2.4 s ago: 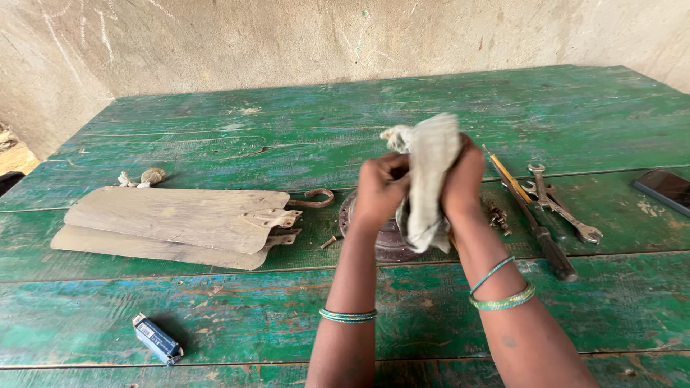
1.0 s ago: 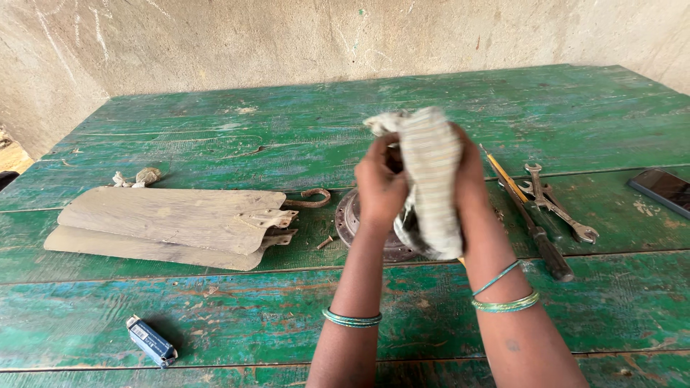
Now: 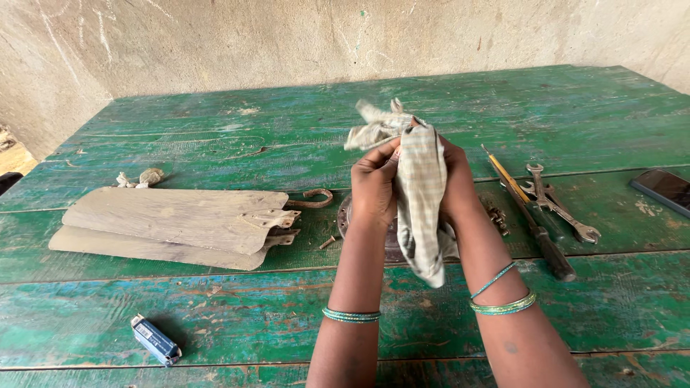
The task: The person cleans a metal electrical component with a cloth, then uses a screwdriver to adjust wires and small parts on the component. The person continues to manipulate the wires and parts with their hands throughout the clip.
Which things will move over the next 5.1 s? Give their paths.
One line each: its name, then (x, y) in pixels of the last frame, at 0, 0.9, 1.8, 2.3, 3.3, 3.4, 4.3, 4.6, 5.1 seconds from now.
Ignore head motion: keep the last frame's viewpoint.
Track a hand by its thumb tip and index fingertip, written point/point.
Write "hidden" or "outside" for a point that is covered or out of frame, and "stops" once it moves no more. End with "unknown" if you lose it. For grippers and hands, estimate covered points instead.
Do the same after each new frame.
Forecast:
striped grey cloth: (419, 189) (432, 207) (395, 200) (483, 197) (521, 248) stops
flat rusty metal bracket: hidden hidden (395, 119) (361, 131) (380, 166) (382, 164) (377, 166) (387, 168) (388, 168)
left hand: (401, 152)/(404, 138) (407, 149)/(405, 138) (380, 149)/(386, 143) (357, 141)/(358, 134) (375, 182)/(370, 177) (377, 178)/(373, 176) (373, 178)/(370, 175) (384, 186)/(379, 179) (394, 183)/(384, 184)
right hand: (420, 145)/(413, 131) (426, 137)/(416, 135) (407, 158)/(408, 140) (490, 139)/(486, 137) (390, 183)/(386, 165) (390, 183)/(384, 167) (391, 182)/(390, 170) (398, 185)/(394, 172) (402, 179)/(399, 171)

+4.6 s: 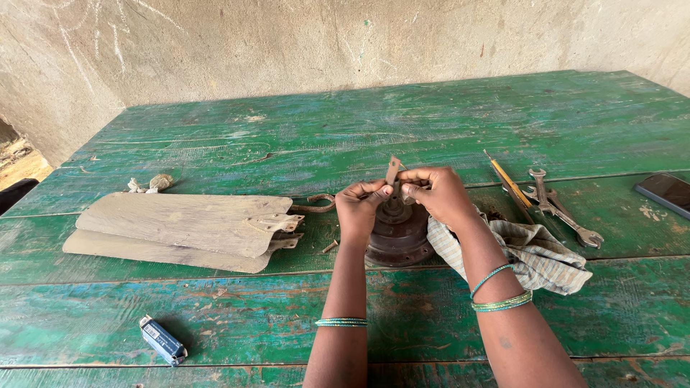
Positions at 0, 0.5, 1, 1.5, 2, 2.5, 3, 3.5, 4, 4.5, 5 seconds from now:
striped grey cloth: (526, 253) (526, 253) (501, 264) (498, 298) (487, 294) (487, 294) (487, 294) (487, 294) (490, 299) (471, 262) (470, 264)
flat rusty metal bracket: hidden hidden hidden (454, 212) (454, 212) (444, 205) (431, 196) (414, 185) stops
left hand: (389, 189)/(385, 183) (399, 187)/(389, 187) (398, 185)/(387, 183) (398, 185)/(387, 186) (397, 183)/(386, 185) (397, 184)/(386, 185) (392, 183)/(389, 184) (405, 190)/(399, 185) stops
right hand: (404, 189)/(399, 176) (408, 183)/(405, 175) (456, 243)/(454, 216) (465, 252)/(453, 253) (465, 218)/(466, 210) (460, 208)/(454, 187) (466, 185)/(463, 172) (430, 175)/(424, 171) (449, 263)/(468, 250) (423, 182)/(428, 171) (428, 168)/(433, 161)

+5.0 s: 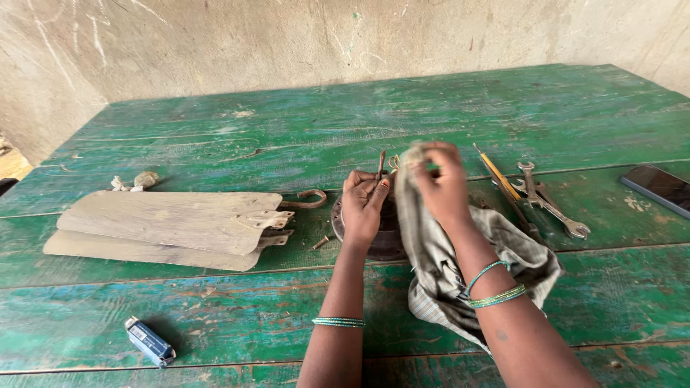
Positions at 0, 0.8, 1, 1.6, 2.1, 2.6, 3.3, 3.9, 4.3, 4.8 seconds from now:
striped grey cloth: (458, 259) (459, 264) (462, 263) (460, 265) (463, 278) stops
flat rusty metal bracket: (400, 177) (400, 177) (400, 177) (400, 177) (401, 180) (415, 175) (407, 178) (408, 175) (430, 162) (426, 164)
left hand: (388, 184)/(387, 186) (389, 184)/(389, 183) (388, 182)/(390, 184) (387, 184)/(388, 185) (386, 184)/(385, 184) (381, 182)/(374, 172) stops
right hand: (416, 164)/(421, 157) (409, 164)/(418, 164) (437, 156)/(444, 159) (448, 169)/(453, 166) (408, 186)/(407, 175) (429, 169)/(423, 165) (408, 182)/(407, 173) (421, 180)/(414, 165) (451, 155)/(441, 154) (441, 157)/(431, 147)

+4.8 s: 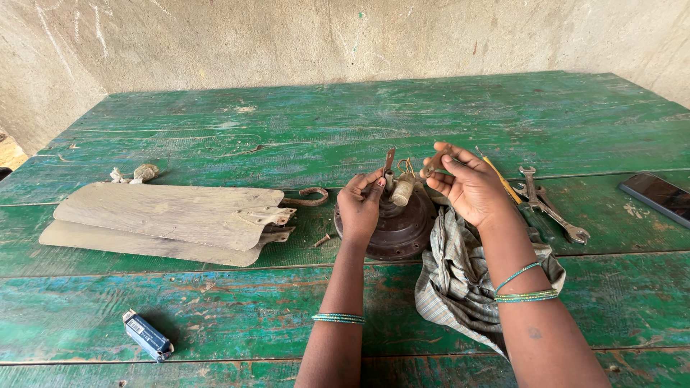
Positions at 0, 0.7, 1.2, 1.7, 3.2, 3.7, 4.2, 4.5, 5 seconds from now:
flat rusty metal bracket: (433, 164) (419, 168) (406, 164) (402, 168) (397, 167) (399, 169) stops
right hand: (447, 157)/(437, 147) (430, 160)/(426, 162) (411, 164)/(416, 166) (405, 180)/(400, 169) (393, 155)/(391, 148) (406, 160)/(394, 158) (400, 162)/(399, 164) (407, 156)/(402, 161) (412, 167)/(404, 158)

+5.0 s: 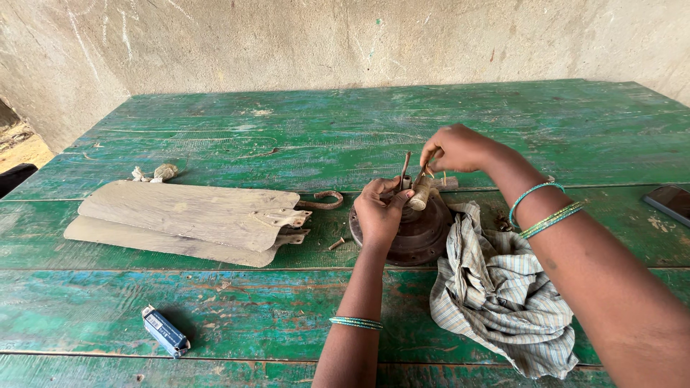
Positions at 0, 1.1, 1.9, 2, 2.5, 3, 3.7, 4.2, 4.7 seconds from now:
right hand: (430, 173)/(422, 164) (412, 174)/(412, 157) (476, 163)/(471, 154) (454, 168)/(448, 156) (415, 172)/(415, 165) (414, 177)/(414, 164) (508, 224)/(525, 228) (513, 220)/(510, 218) (503, 222)/(504, 217)

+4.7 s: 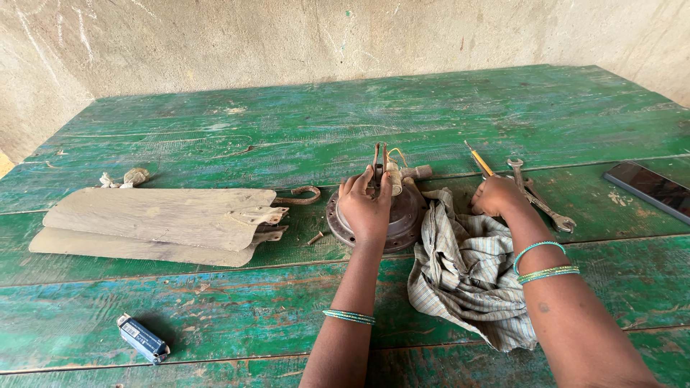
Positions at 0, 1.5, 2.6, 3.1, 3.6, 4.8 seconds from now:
striped grey cloth: (472, 272) (472, 272) (472, 272) (472, 272) (470, 285) (460, 286)
right hand: (476, 209)/(476, 203) (400, 182)/(401, 163) (468, 206)/(469, 199) (477, 197)/(475, 193) (453, 241)/(447, 236) (315, 238)/(318, 241)

